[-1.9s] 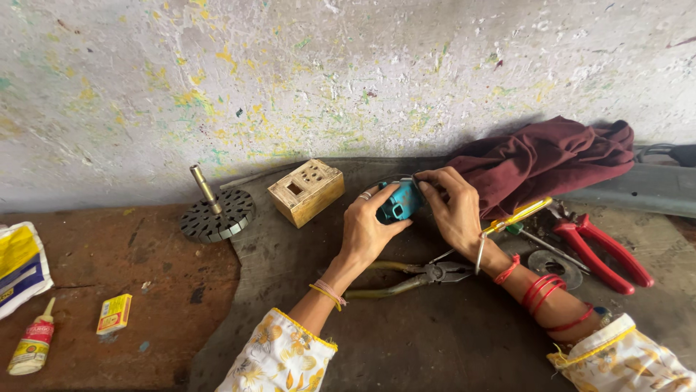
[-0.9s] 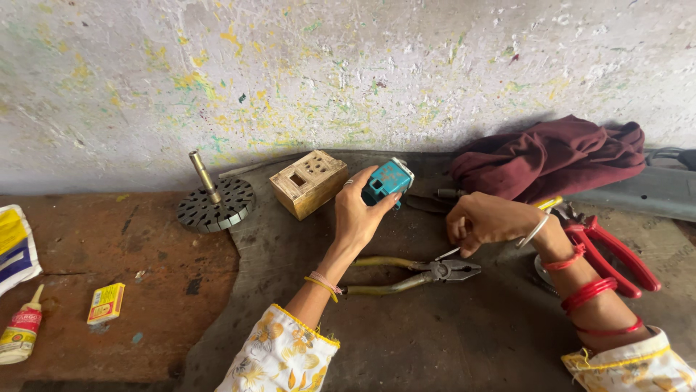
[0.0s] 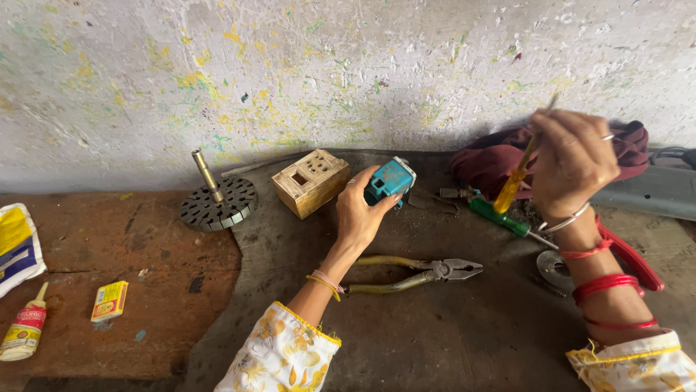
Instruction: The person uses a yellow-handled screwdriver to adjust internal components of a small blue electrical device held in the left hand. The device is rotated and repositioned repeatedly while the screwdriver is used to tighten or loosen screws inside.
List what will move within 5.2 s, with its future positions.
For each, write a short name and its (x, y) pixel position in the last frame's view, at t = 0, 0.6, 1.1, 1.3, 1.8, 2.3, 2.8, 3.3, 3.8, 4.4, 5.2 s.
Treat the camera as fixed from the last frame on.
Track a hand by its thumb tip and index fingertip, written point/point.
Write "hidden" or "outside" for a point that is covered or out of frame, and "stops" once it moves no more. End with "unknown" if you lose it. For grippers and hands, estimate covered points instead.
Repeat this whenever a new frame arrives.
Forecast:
small blue electrical device: (391, 182) (392, 185) (400, 196) (399, 192) stops
yellow-handled screwdriver: (520, 172) (510, 187) (494, 182) (490, 187) (495, 184) (490, 184) (495, 178) (482, 182) (491, 176) (489, 174) (479, 173)
left hand: (397, 196)/(378, 167) (389, 185)/(379, 173) (393, 187)/(378, 178) (390, 184)/(377, 162) (401, 213)/(387, 164) (399, 217)/(393, 171) stops
right hand: (535, 116)/(534, 109) (447, 169)/(440, 165) (426, 187)/(428, 183) (428, 188)/(426, 185) (432, 186)/(432, 182) (424, 193)/(428, 189) (431, 187)/(433, 185) (423, 198)/(426, 194) (426, 187)/(428, 185) (424, 185)/(427, 183) (420, 187)/(423, 183)

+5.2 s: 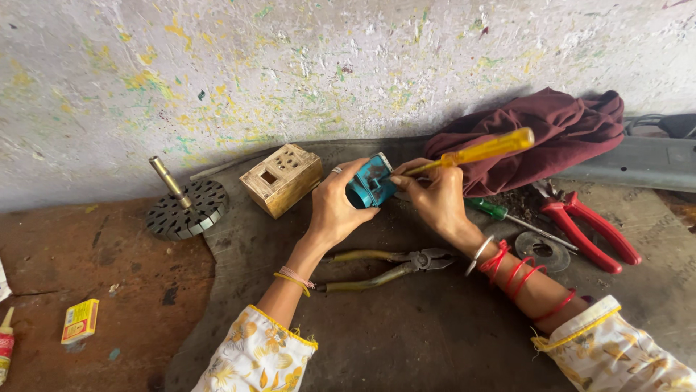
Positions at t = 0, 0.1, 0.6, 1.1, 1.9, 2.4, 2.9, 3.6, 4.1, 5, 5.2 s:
yellow-handled screwdriver: (452, 160) (451, 164) (445, 168) (462, 158) (445, 170) (444, 170) (454, 162) (437, 180) stops
right hand: (396, 177)/(398, 173) (398, 177)/(399, 173) (393, 186)/(396, 181) (403, 180)/(404, 177) (396, 186)/(396, 183) (393, 194)/(394, 190) (401, 183)/(400, 180) (392, 195)/(393, 190) stops

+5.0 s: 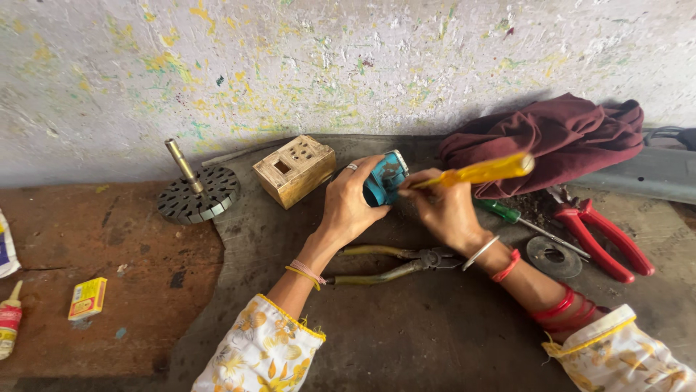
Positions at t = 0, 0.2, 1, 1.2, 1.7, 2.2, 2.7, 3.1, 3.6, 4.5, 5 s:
yellow-handled screwdriver: (454, 177) (452, 179) (475, 192) (470, 194) (455, 201) (472, 189) (470, 186) (470, 185) (459, 194) (472, 189) (462, 197)
left hand: (389, 206)/(383, 155) (388, 206)/(382, 157) (374, 209)/(373, 155) (380, 217)/(376, 158) (378, 209)/(375, 159) (379, 209)/(375, 160) (379, 208)/(375, 160) stops
right hand: (408, 189)/(407, 182) (408, 191)/(410, 185) (422, 183)/(419, 186) (407, 190)/(414, 193) (396, 192)/(402, 201) (410, 177)/(416, 192) (410, 175)/(416, 191) (411, 175)/(415, 188) (399, 182)/(404, 195) (411, 173)/(416, 187) (401, 186)/(408, 197)

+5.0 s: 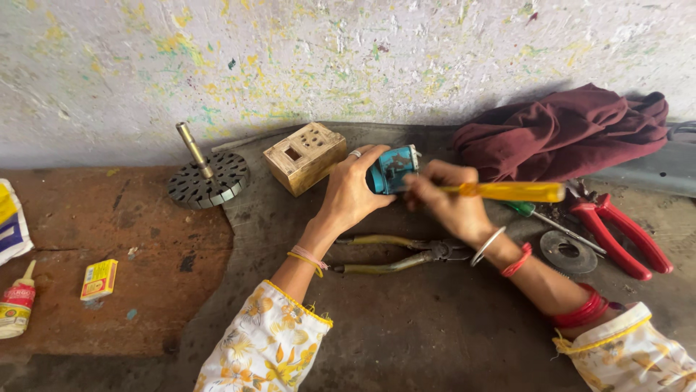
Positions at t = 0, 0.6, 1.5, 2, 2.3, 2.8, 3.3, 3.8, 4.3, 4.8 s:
yellow-handled screwdriver: (473, 189) (458, 201) (450, 226) (417, 241) (483, 179) (490, 167) (486, 166) (488, 167) (481, 172) (474, 178)
left hand: (393, 197)/(387, 148) (391, 194)/(385, 149) (393, 191)/(381, 144) (387, 182)/(383, 142) (396, 193)/(381, 145) stops
right hand: (410, 177)/(417, 188) (401, 182)/(408, 189) (404, 199)/(404, 191) (402, 205)/(404, 202) (422, 163)/(426, 178) (423, 173)/(422, 174) (417, 180)/(418, 179) (417, 180)/(417, 179) (413, 180)/(414, 179) (412, 192)/(413, 187)

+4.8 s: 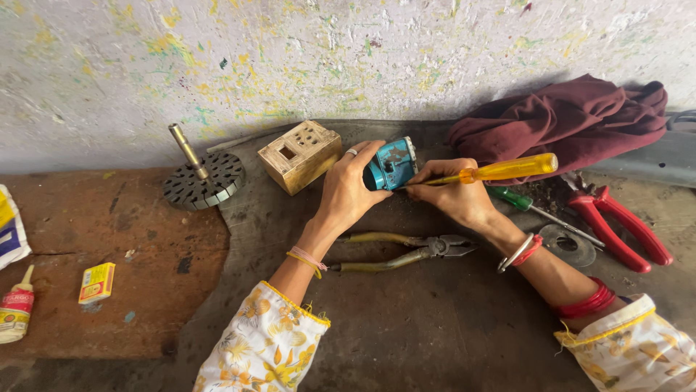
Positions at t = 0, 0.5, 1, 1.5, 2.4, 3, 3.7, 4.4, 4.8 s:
yellow-handled screwdriver: (472, 175) (481, 177) (477, 182) (470, 188) (469, 188) (456, 203) (463, 199) (469, 194) (471, 190)

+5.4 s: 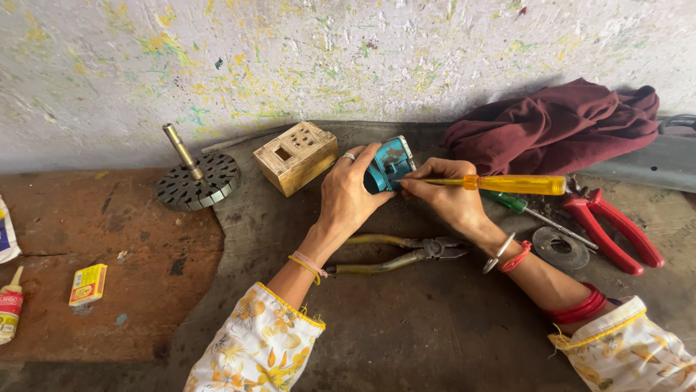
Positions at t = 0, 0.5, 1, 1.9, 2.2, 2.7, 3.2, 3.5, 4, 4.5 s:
yellow-handled screwdriver: (474, 183) (461, 198) (460, 196) (464, 208) (461, 216) (495, 194) (488, 193) (481, 189) (491, 196) (474, 205)
right hand: (406, 180)/(410, 178) (408, 175)/(410, 171) (407, 173)/(410, 168) (414, 181)/(416, 174) (412, 188)/(414, 179) (432, 168)/(438, 175) (425, 164)/(433, 173) (423, 180)/(429, 187) (426, 167)/(432, 174) (419, 173)/(423, 171)

